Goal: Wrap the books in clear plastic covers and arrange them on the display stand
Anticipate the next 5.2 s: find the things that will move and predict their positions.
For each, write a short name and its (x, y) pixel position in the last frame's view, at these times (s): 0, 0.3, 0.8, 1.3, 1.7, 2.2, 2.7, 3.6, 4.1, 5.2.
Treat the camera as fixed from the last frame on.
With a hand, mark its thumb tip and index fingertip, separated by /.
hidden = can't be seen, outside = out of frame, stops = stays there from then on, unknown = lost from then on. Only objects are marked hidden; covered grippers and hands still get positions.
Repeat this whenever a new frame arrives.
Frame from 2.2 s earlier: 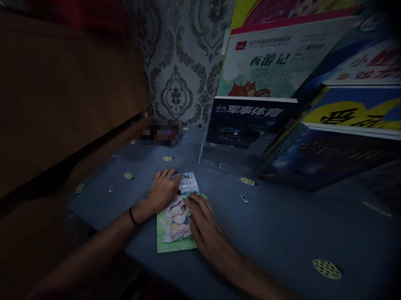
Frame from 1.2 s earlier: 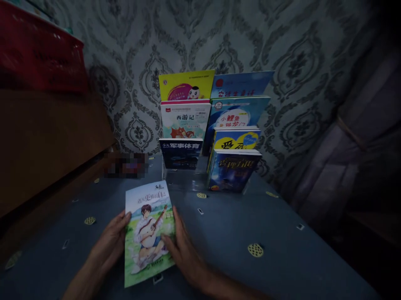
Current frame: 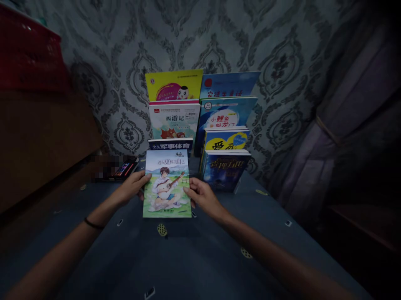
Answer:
book with guitar-playing boy on cover: (167, 183) (170, 168) (170, 138) (173, 135) (174, 146) (174, 152) stops
left hand: (158, 177)/(155, 180) (160, 164)/(156, 167) (156, 142)/(155, 140) (156, 139)/(156, 138) (157, 145)/(156, 150) (157, 150)/(156, 152) (156, 151)/(156, 151) (156, 151)/(157, 153) (155, 153)/(155, 154) (131, 182)/(127, 174)
right hand: (180, 189)/(182, 189) (182, 173)/(184, 175) (186, 148)/(186, 146) (187, 146)/(186, 143) (190, 150)/(187, 147) (190, 153)/(187, 150) (188, 158)/(185, 152) (189, 160)/(185, 153) (189, 162)/(187, 150) (171, 215)/(162, 204)

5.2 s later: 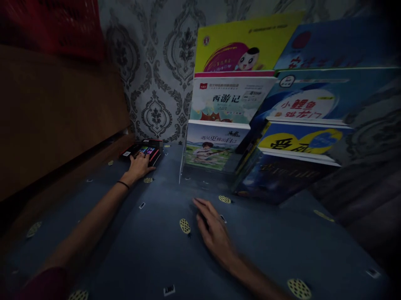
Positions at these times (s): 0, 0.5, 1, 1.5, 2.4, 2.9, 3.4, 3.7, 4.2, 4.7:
red and black folk culture book: (142, 152) (140, 158) (140, 182) (168, 241) (159, 238) (233, 272) (297, 284) (291, 283) (276, 299) outside
left hand: (154, 166)/(151, 157) (149, 170)/(148, 164) (146, 196)/(147, 194) (146, 273)/(169, 258) (141, 233)/(147, 202) (197, 288)/(185, 251) (233, 234)/(228, 230) (225, 234)/(226, 230) (214, 234)/(221, 230) (216, 238)/(226, 236)
right hand: (198, 215)/(189, 200) (197, 218)/(184, 209) (195, 219)/(182, 212) (185, 232)/(176, 223) (175, 258)/(168, 244) (247, 248)/(231, 236) (296, 252)/(277, 237) (293, 251)/(275, 236) (285, 248)/(271, 234) (291, 253)/(281, 251)

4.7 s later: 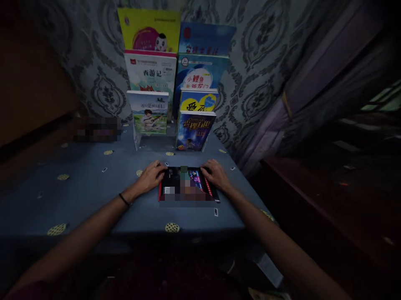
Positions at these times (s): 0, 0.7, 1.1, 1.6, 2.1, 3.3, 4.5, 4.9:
red and black folk culture book: (187, 184) (187, 183) (188, 185) (186, 183) (186, 182) (191, 183) (174, 187) (175, 190)
left hand: (162, 172)/(168, 170) (157, 166)/(164, 168) (157, 165)/(164, 168) (158, 169)/(165, 168) (152, 188)/(165, 189) (164, 194)/(171, 187) (153, 226)/(169, 211) (156, 227)/(167, 220)
right hand: (201, 168)/(198, 170) (179, 176)/(172, 174) (168, 173)/(163, 170) (169, 170)/(163, 169) (169, 170)/(163, 167) (206, 171)/(202, 170) (193, 191)/(197, 196) (175, 223)/(169, 211)

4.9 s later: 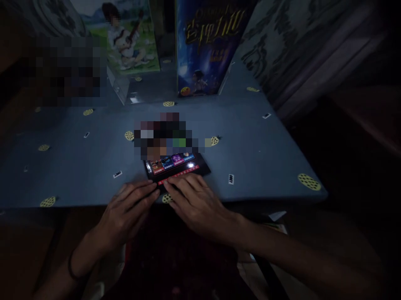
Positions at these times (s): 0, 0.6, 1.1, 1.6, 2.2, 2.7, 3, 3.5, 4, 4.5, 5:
red and black folk culture book: (172, 156) (162, 157) (154, 159) (151, 147) (159, 143) (158, 145) (159, 143) (158, 143) (156, 144) (141, 154) (130, 162)
left hand: (148, 202)/(161, 194) (137, 188)/(143, 184) (153, 171)/(154, 160) (147, 173)/(157, 158) (185, 157)/(184, 146) (184, 154)/(184, 149) (186, 154)/(183, 149) (184, 155)/(182, 147) (181, 158)/(181, 148) (132, 186)/(131, 163) (125, 191)/(127, 176)
right hand: (171, 199)/(163, 184) (190, 207)/(185, 189) (171, 179)/(167, 174) (188, 135)/(191, 147) (190, 141)/(191, 150) (192, 148)/(188, 149) (192, 150)/(189, 150) (193, 152)/(191, 153) (192, 154)/(189, 156) (188, 138)/(183, 141) (141, 178)/(133, 174)

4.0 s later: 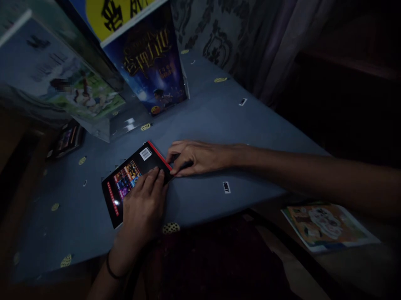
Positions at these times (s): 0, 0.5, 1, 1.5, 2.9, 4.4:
red and black folk culture book: (135, 180) (128, 190) (118, 204) (114, 207) (115, 173) (118, 174)
left hand: (165, 183)/(164, 171) (129, 227)/(122, 202) (124, 233)/(123, 217) (114, 237)/(121, 229) (111, 198)/(118, 197) (114, 217)/(121, 200)
right hand: (174, 175)/(173, 178) (167, 159)/(166, 162) (134, 215)/(128, 213) (132, 221)/(124, 216) (129, 201)/(126, 204) (131, 202)/(125, 201)

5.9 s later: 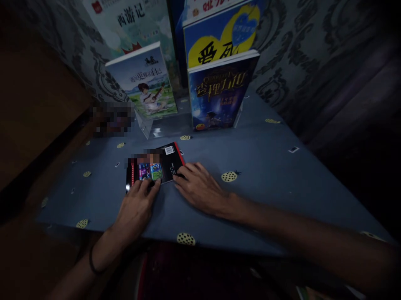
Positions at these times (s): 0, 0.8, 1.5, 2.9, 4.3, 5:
red and black folk culture book: (154, 167) (163, 167) (160, 172) (156, 162) (164, 173) (163, 168)
left hand: (144, 195)/(159, 181) (186, 176)/(185, 168) (183, 175)/(182, 170) (153, 154)/(147, 149) (152, 168)/(154, 164) (178, 181)/(187, 173)
right hand: (175, 183)/(173, 182) (194, 175)/(192, 179) (197, 174)/(184, 172) (185, 163)/(184, 147) (171, 145)/(167, 146) (170, 146)/(168, 146)

